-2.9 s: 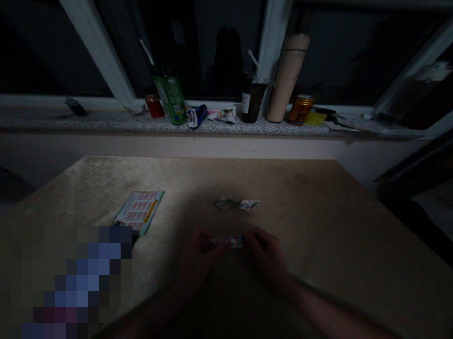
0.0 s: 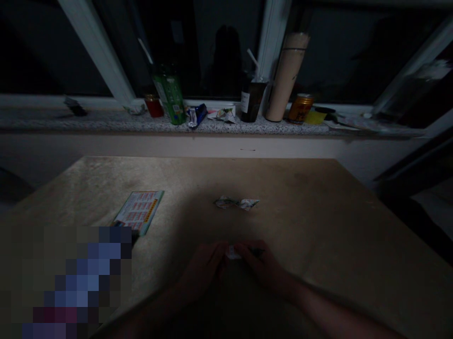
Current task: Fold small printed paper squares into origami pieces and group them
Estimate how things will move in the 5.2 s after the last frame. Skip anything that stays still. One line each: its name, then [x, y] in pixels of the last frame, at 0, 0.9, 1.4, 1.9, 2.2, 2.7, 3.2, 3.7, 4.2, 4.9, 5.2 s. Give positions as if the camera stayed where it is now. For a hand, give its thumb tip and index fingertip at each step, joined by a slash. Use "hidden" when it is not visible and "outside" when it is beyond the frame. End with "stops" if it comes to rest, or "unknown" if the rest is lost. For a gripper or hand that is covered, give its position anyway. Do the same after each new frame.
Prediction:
folded printed paper origami piece: [233, 252] [232, 247] [236, 247] [238, 243] [234, 239] [231, 237] [233, 244] [239, 238] [240, 240] [240, 228] [251, 222]
left hand: [226, 242]/[225, 270] [234, 252]/[234, 261] [222, 239]/[232, 271] [221, 236]/[232, 260] [215, 233]/[228, 252] [216, 231]/[229, 231] [221, 236]/[232, 232] [228, 248]/[228, 239] [227, 246]/[229, 250] [220, 236]/[225, 228] [235, 228]/[238, 225]
right hand: [237, 246]/[235, 263] [238, 244]/[239, 262] [249, 235]/[250, 257] [254, 228]/[255, 246] [252, 230]/[257, 246] [251, 235]/[237, 235] [244, 235]/[232, 235] [247, 227]/[237, 233] [248, 228]/[239, 234] [258, 219]/[250, 224] [266, 211]/[259, 214]

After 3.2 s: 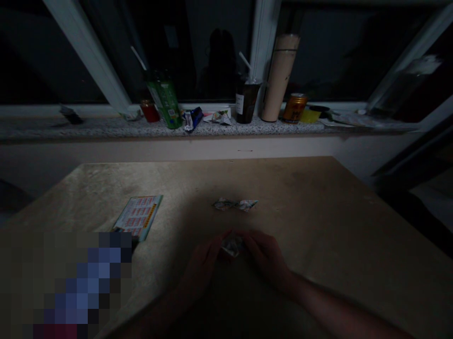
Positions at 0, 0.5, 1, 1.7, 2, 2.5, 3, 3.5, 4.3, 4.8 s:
folded printed paper origami piece: [232, 246] [238, 240] [239, 242] [239, 229] [250, 223] [273, 200] [266, 203] [261, 204] [259, 214] [259, 214]
left hand: [220, 239]/[231, 234] [228, 250]/[228, 241] [227, 248]/[229, 252] [220, 239]/[225, 230] [234, 229]/[238, 226] [250, 205]/[257, 203] [245, 203]/[254, 204] [245, 204]/[253, 205] [222, 232]/[231, 225] [203, 265]/[208, 245]
right hand: [244, 236]/[231, 237] [246, 228]/[237, 235] [247, 229]/[239, 236] [257, 219]/[250, 225] [265, 211]/[258, 215] [286, 195]/[284, 199] [279, 199]/[279, 202] [276, 200]/[276, 204] [262, 220]/[256, 218] [231, 265]/[219, 242]

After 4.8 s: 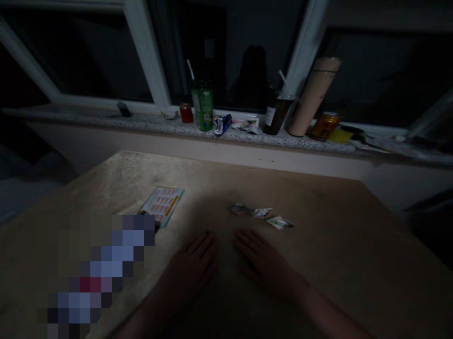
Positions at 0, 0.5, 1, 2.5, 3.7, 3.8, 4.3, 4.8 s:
green-edged printed paper square: [162, 204] [162, 204] [162, 204] [160, 207] [196, 244] [201, 247] [229, 268] [257, 276]
left hand: [214, 262]/[220, 244] [195, 272]/[203, 249] [185, 268]/[185, 242] [179, 266]/[184, 251] [197, 288]/[214, 267] [202, 292]/[218, 272] [225, 319]/[241, 298] outside/[269, 290]
right hand: [241, 269]/[232, 243] [217, 267]/[207, 242] [191, 249]/[182, 235] [161, 232]/[160, 220] [208, 282]/[197, 262] [212, 286]/[201, 266] [243, 325]/[227, 282] [279, 333]/[256, 286]

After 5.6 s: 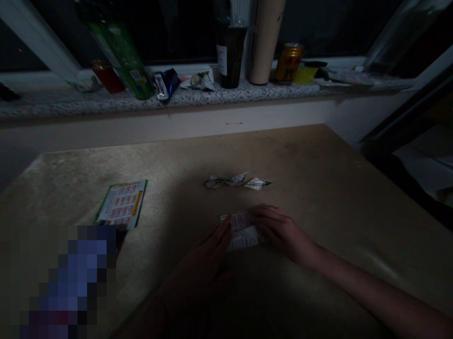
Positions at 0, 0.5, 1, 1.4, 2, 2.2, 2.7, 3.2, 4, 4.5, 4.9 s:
green-edged printed paper square: [241, 232] [236, 226] [237, 226] [236, 225] [237, 226] [236, 225] [240, 225] [239, 224] [241, 225] [231, 225] [231, 232]
left hand: [228, 265]/[235, 229] [250, 272]/[250, 234] [252, 272]/[247, 230] [253, 272]/[252, 233] [255, 277]/[252, 233] [256, 278]/[251, 233] [259, 276]/[249, 230] [255, 282]/[249, 237] [240, 268]/[240, 232] [220, 234]/[221, 211] [221, 233]/[224, 211]
right hand: [258, 226]/[248, 225] [246, 214]/[241, 214] [245, 216]/[241, 212] [245, 216]/[243, 210] [244, 215]/[243, 210] [246, 219]/[241, 212] [266, 270]/[253, 238] [263, 267]/[248, 240] [255, 274]/[244, 243] [244, 281]/[224, 251] [244, 249]/[228, 224]

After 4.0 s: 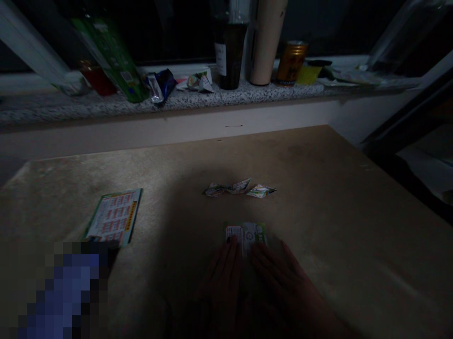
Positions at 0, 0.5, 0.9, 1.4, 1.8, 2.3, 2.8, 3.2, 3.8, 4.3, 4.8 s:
green-edged printed paper square: [246, 238] [235, 238] [235, 246] [237, 247] [238, 248] [238, 246] [240, 245] [239, 242] [238, 243] [238, 244] [238, 247]
left hand: [246, 288]/[244, 247] [223, 248]/[224, 222] [224, 247]/[226, 222] [231, 255]/[230, 228] [243, 267]/[234, 232] [241, 266]/[236, 230] [238, 265]/[230, 227] [238, 262]/[227, 227] [233, 263]/[222, 229] [229, 268]/[223, 235] [232, 294]/[234, 258]
right hand: [263, 294]/[249, 259] [251, 304]/[228, 271] [250, 264]/[232, 237] [251, 266]/[231, 241] [253, 271]/[232, 244] [253, 257]/[237, 246] [252, 260]/[238, 242] [250, 256]/[237, 244] [250, 259]/[237, 244] [250, 259]/[237, 244] [251, 264]/[237, 244]

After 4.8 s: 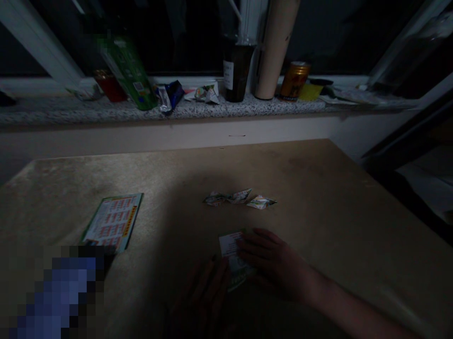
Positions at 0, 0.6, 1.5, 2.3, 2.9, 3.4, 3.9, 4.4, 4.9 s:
green-edged printed paper square: [236, 260] [238, 261] [237, 260] [235, 246] [234, 245] [233, 245] [233, 244] stops
left hand: [229, 311]/[232, 272] [227, 317]/[231, 285] [232, 295]/[232, 254] [232, 292]/[230, 251] [253, 310]/[243, 258] [253, 309]/[240, 257] [254, 305]/[242, 252] [253, 298]/[242, 252] [246, 296]/[239, 249]
right hand: [250, 280]/[236, 257] [252, 285]/[236, 257] [251, 278]/[237, 258] [238, 239]/[237, 237] stops

